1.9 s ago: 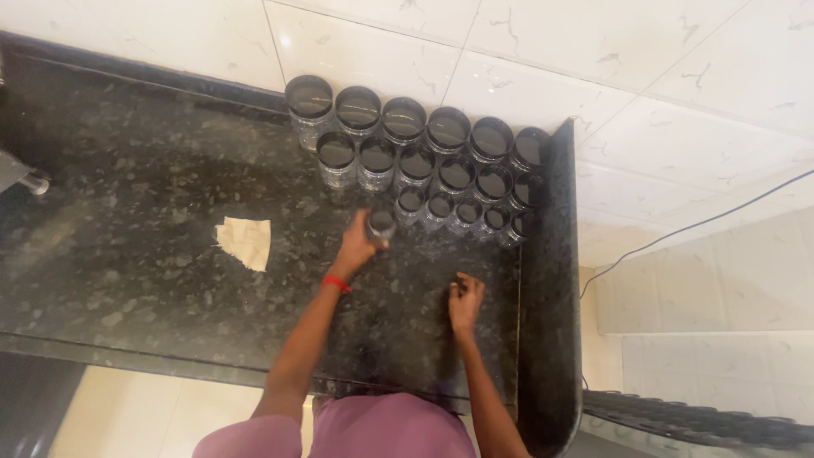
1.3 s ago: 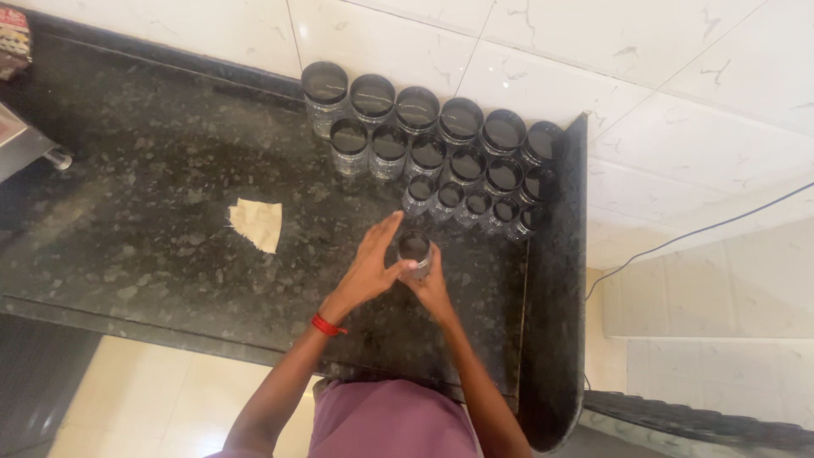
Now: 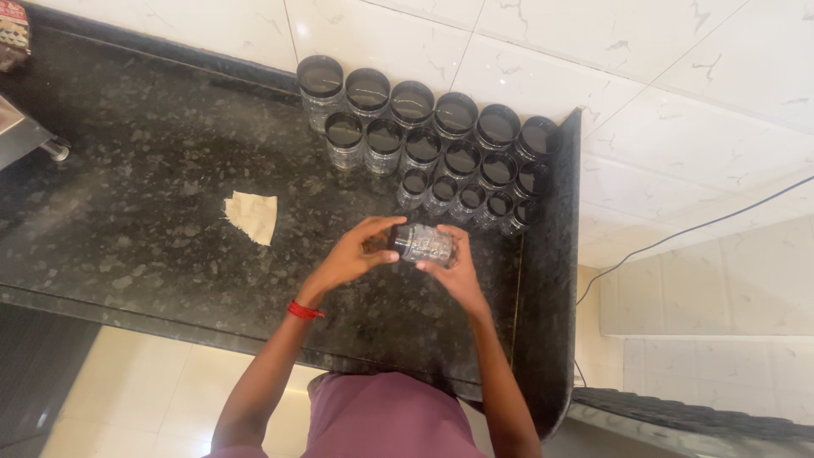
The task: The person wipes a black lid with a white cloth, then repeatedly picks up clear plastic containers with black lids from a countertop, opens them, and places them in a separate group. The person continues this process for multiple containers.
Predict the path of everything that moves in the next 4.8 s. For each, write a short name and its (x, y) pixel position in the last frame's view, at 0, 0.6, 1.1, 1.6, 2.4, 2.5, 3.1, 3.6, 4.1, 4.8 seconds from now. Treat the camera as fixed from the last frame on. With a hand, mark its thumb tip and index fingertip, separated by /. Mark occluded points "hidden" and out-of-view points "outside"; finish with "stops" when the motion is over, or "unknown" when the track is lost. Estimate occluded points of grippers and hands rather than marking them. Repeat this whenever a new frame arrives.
small clear jar with black lid: (422, 243) (413, 252) (400, 254) (319, 226) (312, 223) stops
small clear jar with black lid: (412, 188) (412, 188) (412, 188) (412, 188) (412, 188) (412, 188) (423, 189) (430, 228) (444, 236) (422, 249)
left hand: (396, 256)/(403, 221) (390, 244)/(390, 228) (392, 257)/(388, 230) (321, 238)/(329, 207) (427, 206)/(419, 169) (426, 205)/(419, 169) (423, 200)/(415, 179) (425, 240)/(413, 217) (399, 258)/(395, 237) (397, 255)/(400, 230)
right hand: (420, 265)/(438, 227) (420, 261)/(427, 234) (411, 258)/(412, 237) (415, 265)/(411, 259) (452, 277)/(445, 273) (453, 278)/(446, 273) (449, 275)/(442, 271) (438, 246)/(446, 231) (454, 242)/(464, 218) (431, 257)/(442, 227)

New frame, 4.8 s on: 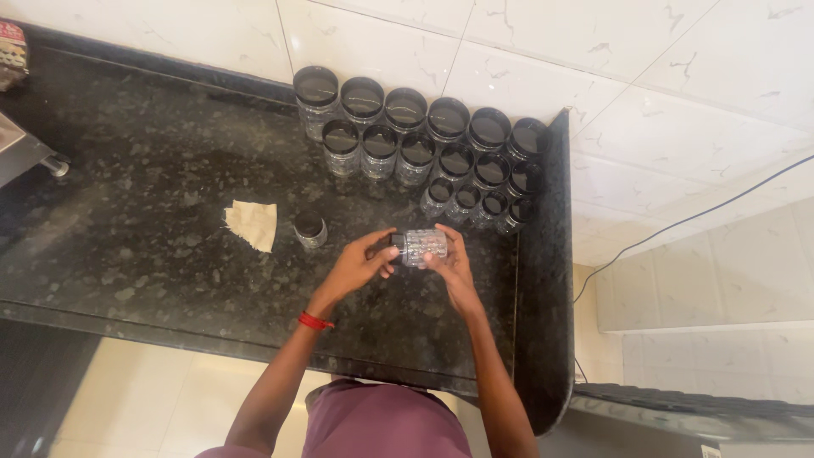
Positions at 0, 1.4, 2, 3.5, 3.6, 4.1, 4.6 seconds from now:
small clear jar with black lid: (418, 247) (397, 252) (343, 232) (336, 234) stops
small clear jar with black lid: (438, 197) (438, 197) (438, 197) (427, 250) (426, 253) (436, 244) (432, 248)
left hand: (395, 256)/(396, 231) (381, 251)/(371, 235) (338, 246)/(352, 217) (432, 260)/(422, 221) (432, 265)/(420, 225) (402, 248)/(398, 206) (406, 255)/(404, 231)
right hand: (428, 256)/(438, 226) (406, 253)/(412, 233) (422, 267)/(437, 254) (419, 280)/(447, 252) (413, 274)/(438, 244) (424, 260)/(449, 227) (425, 268)/(445, 230)

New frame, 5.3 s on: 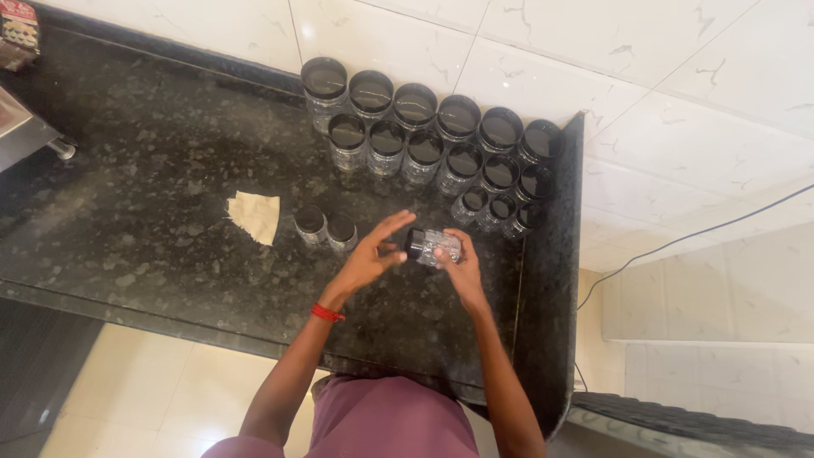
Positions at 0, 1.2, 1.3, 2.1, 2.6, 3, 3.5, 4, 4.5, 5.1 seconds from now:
small clear jar with black lid: (434, 248) (370, 238) stops
small clear jar with black lid: (469, 205) (469, 205) (469, 205) (479, 208) (466, 258) (442, 255) (435, 249) (439, 252) (437, 251) (428, 258)
left hand: (410, 253)/(410, 217) (369, 248)/(374, 211) (385, 247)/(384, 210) (477, 219)/(485, 200) (465, 255)/(471, 215) (424, 226)/(411, 211) (422, 242)/(415, 226) (423, 261)/(415, 235) (412, 242)/(413, 221) (417, 258)/(408, 239)
right hand: (437, 252)/(445, 232) (439, 269)/(436, 261) (442, 271)/(439, 264) (472, 296)/(467, 288) (451, 277)/(483, 255) (431, 270)/(458, 241) (423, 268)/(450, 236) (437, 263)/(449, 239) (438, 257)/(445, 238) (428, 262)/(433, 243)

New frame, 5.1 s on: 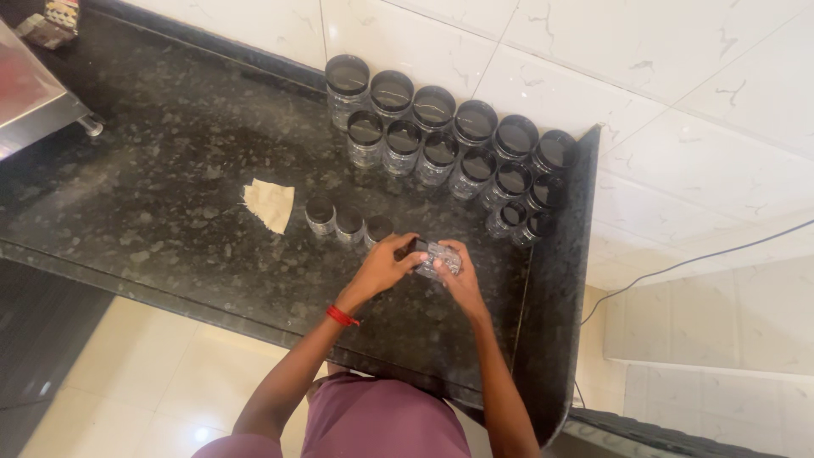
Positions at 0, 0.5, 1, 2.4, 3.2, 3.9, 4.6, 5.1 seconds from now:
small clear jar with black lid: (436, 260) (313, 251) (309, 240) stops
small clear jar with black lid: (505, 220) (505, 220) (505, 220) (496, 242) (457, 248) (450, 241) (446, 245) (435, 244)
left hand: (426, 257)/(417, 238) (321, 264)/(304, 231) (322, 248)/(298, 218) (506, 257)/(509, 240) (442, 228)/(424, 209) (428, 236)/(427, 219) (421, 239)/(423, 208) (415, 243)/(414, 229)
right hand: (436, 263)/(441, 245) (426, 257)/(421, 247) (431, 263)/(426, 257) (484, 302)/(492, 290) (441, 259)/(474, 231) (438, 260)/(465, 225) (441, 254)/(453, 230) (427, 257)/(439, 230)

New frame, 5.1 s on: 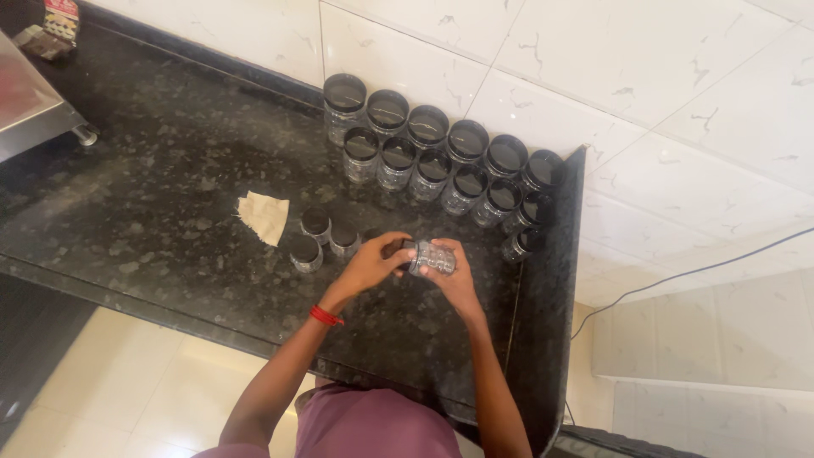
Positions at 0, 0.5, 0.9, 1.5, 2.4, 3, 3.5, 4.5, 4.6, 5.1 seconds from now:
small clear jar with black lid: (430, 257) (418, 259) (421, 259) (428, 259) (421, 266) (378, 294) (337, 262) stops
small clear jar with black lid: (520, 246) (520, 246) (520, 246) (520, 246) (520, 246) (520, 246) (520, 246) (526, 242) (525, 241) (499, 246)
left hand: (411, 255)/(410, 242) (397, 234)/(392, 257) (390, 233)/(393, 246) (409, 274)/(416, 243) (403, 256)/(393, 233) (370, 301)/(365, 272) (347, 276)/(337, 250) (331, 272)/(332, 263) (333, 274)/(334, 265) (358, 276)/(357, 265)
right hand: (422, 270)/(434, 243) (410, 275)/(422, 245) (416, 275)/(430, 245) (424, 270)/(437, 245) (419, 271)/(426, 252) (376, 304)/(381, 278) (400, 299)/(397, 293) (502, 238)/(548, 245) (501, 236)/(544, 246) (477, 241)/(518, 245)

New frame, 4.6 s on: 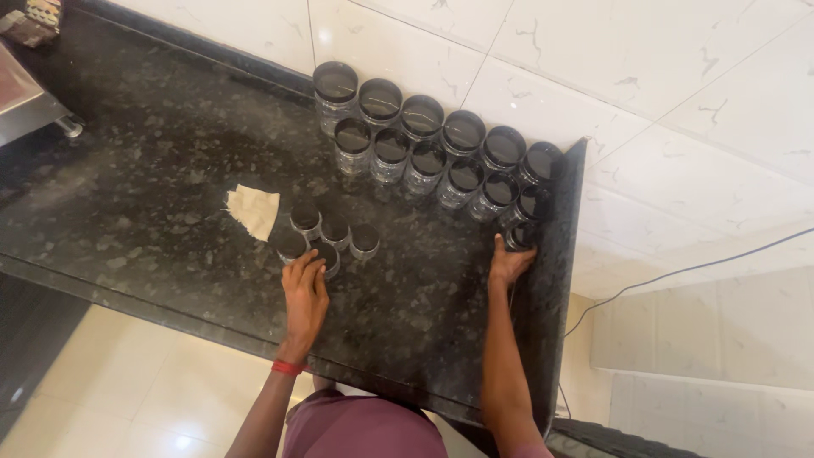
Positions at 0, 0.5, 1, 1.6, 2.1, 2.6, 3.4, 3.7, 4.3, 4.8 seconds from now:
small clear jar with black lid: (520, 238) (494, 242) (420, 262) (394, 259) (367, 279) (362, 284) (348, 296) (350, 274) (353, 268) (353, 268)
left hand: (321, 271)/(322, 262) (345, 273)/(345, 262) (430, 273)/(426, 234) (393, 261)/(378, 239) (352, 294)/(364, 260) (344, 285)/(348, 255) (344, 315)/(354, 279) (348, 290)/(351, 254) (340, 272)/(333, 240) (336, 229)/(338, 210)
right hand: (496, 232)/(540, 243) (471, 237)/(513, 242) (407, 271)/(426, 241) (388, 273)/(409, 240) (380, 272)/(384, 257) (379, 273)/(378, 267) (397, 287)/(388, 285) (412, 295)/(406, 292) (412, 288)/(404, 285) (412, 289)/(405, 284)

